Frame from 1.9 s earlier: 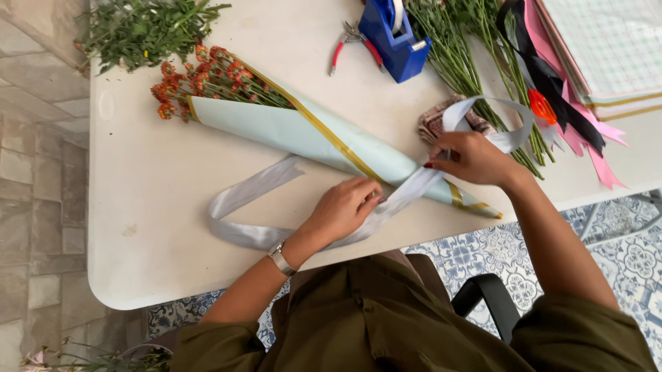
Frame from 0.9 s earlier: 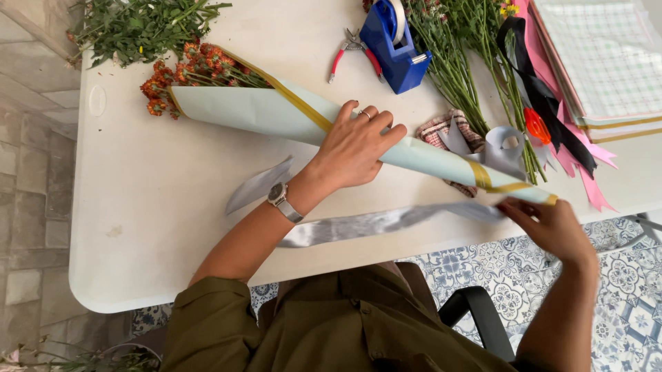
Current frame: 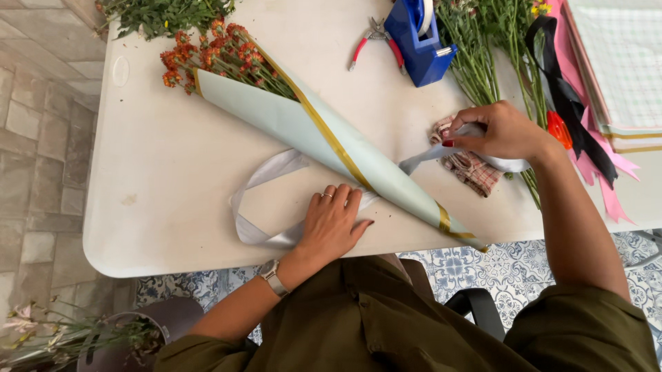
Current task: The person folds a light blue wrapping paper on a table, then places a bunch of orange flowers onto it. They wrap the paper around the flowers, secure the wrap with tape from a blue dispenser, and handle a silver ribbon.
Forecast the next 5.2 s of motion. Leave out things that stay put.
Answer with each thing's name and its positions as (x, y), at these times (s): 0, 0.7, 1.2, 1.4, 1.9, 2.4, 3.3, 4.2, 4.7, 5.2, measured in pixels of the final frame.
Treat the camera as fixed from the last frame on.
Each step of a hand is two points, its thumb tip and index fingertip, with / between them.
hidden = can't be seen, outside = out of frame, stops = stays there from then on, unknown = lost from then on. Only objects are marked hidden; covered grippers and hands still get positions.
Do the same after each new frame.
silver ribbon: (367, 198) (367, 205) (368, 204) (367, 200) (409, 165) (420, 168) (367, 123) (368, 158) (371, 169) (368, 173)
left hand: (370, 221)/(355, 198) (361, 200)/(365, 198) (353, 210)/(355, 205) (355, 212)/(348, 215) (323, 216)/(312, 228) (301, 225)/(300, 220) (353, 85)/(346, 96) (266, 127)/(268, 90) (354, 123)/(391, 88) (383, 135)/(381, 84)
right hand: (452, 146)/(451, 140) (411, 172)/(410, 171) (404, 158)/(415, 156) (400, 150)/(412, 148) (469, 121)/(475, 126) unknown

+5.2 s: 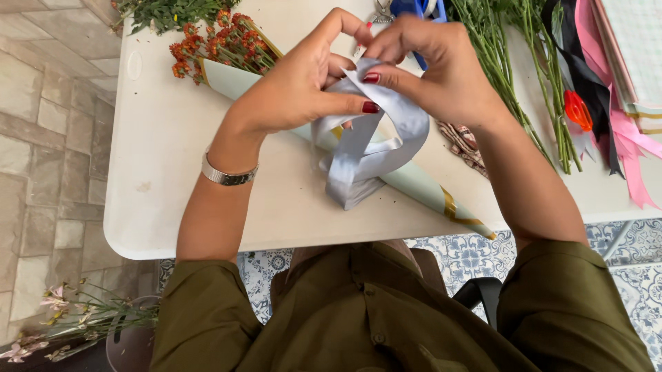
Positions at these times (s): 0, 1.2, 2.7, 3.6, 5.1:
silver ribbon: (360, 145) (351, 168) (423, 185) (396, 144) (409, 165)
left hand: (373, 104)/(369, 52) (299, 124)/(302, 122) (420, 186)/(422, 172) (214, 132)/(213, 119) (402, 189)/(390, 181)
right hand: (364, 75)/(370, 67) (416, 132)/(415, 135) (416, 229)/(390, 154) (545, 77)/(547, 75) (556, 107)/(542, 108)

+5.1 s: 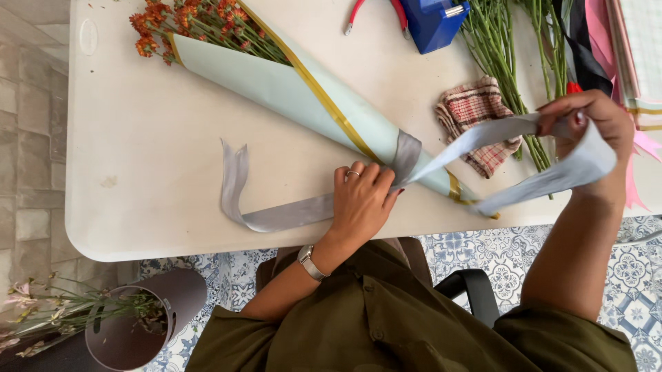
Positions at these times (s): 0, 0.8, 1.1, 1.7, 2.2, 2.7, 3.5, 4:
silver ribbon: (405, 167) (394, 163) (399, 162) (407, 171) (407, 162) (401, 157) (400, 165) (394, 148)
left hand: (397, 190)/(385, 183) (368, 179)/(373, 176) (369, 176)/(371, 164) (403, 197)/(390, 171) (394, 163)/(393, 158) (388, 162)/(369, 175) (389, 167)/(383, 179) (383, 163)/(381, 172)
right hand: (569, 114)/(553, 112) (414, 181)/(410, 151) (425, 160)/(417, 148) (410, 172)/(392, 159) (411, 151)/(394, 140) (459, 168)/(447, 151) (407, 147)/(400, 139) (404, 135)/(373, 117)

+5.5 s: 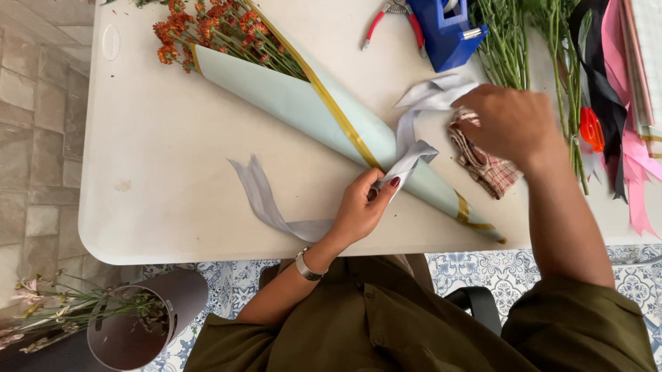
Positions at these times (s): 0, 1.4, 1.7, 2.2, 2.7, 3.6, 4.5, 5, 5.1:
silver ribbon: (409, 157) (409, 156) (413, 169) (408, 170) (401, 173) stops
left hand: (395, 182)/(382, 197) (384, 190)/(373, 182) (405, 210)/(397, 217) (430, 232)/(419, 236) (432, 244)/(419, 247) (380, 163)/(405, 155) (395, 160)/(385, 153) (374, 199)/(376, 211) (374, 215)/(379, 220)
right hand: (450, 120)/(448, 101) (435, 103)/(433, 100) (425, 101)/(425, 101) (390, 79)/(393, 74) (371, 81)/(377, 78) (414, 167)/(427, 166) (424, 204)/(426, 196) (430, 166)/(430, 163) (427, 162)/(427, 158)

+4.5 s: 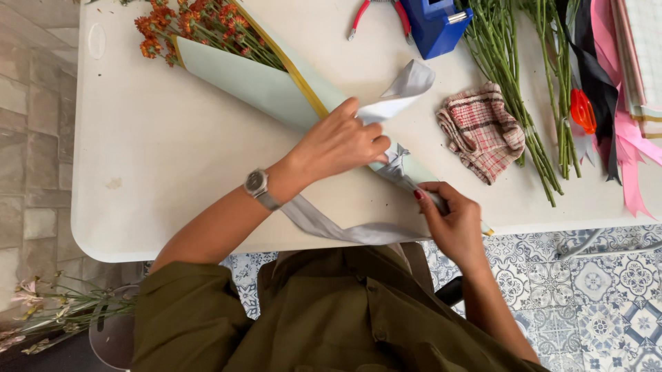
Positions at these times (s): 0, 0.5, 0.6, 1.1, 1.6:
silver ribbon: (394, 163) (394, 168) (395, 166) (394, 169) (388, 180)
left hand: (385, 150)/(374, 143) (364, 189)/(366, 201) (365, 205)/(371, 210) (387, 214)/(369, 203) (328, 306)/(326, 298)
right hand: (416, 192)/(417, 185) (421, 155)/(420, 151) (417, 150)/(417, 146) (406, 155)/(400, 143) (402, 156)/(399, 151)

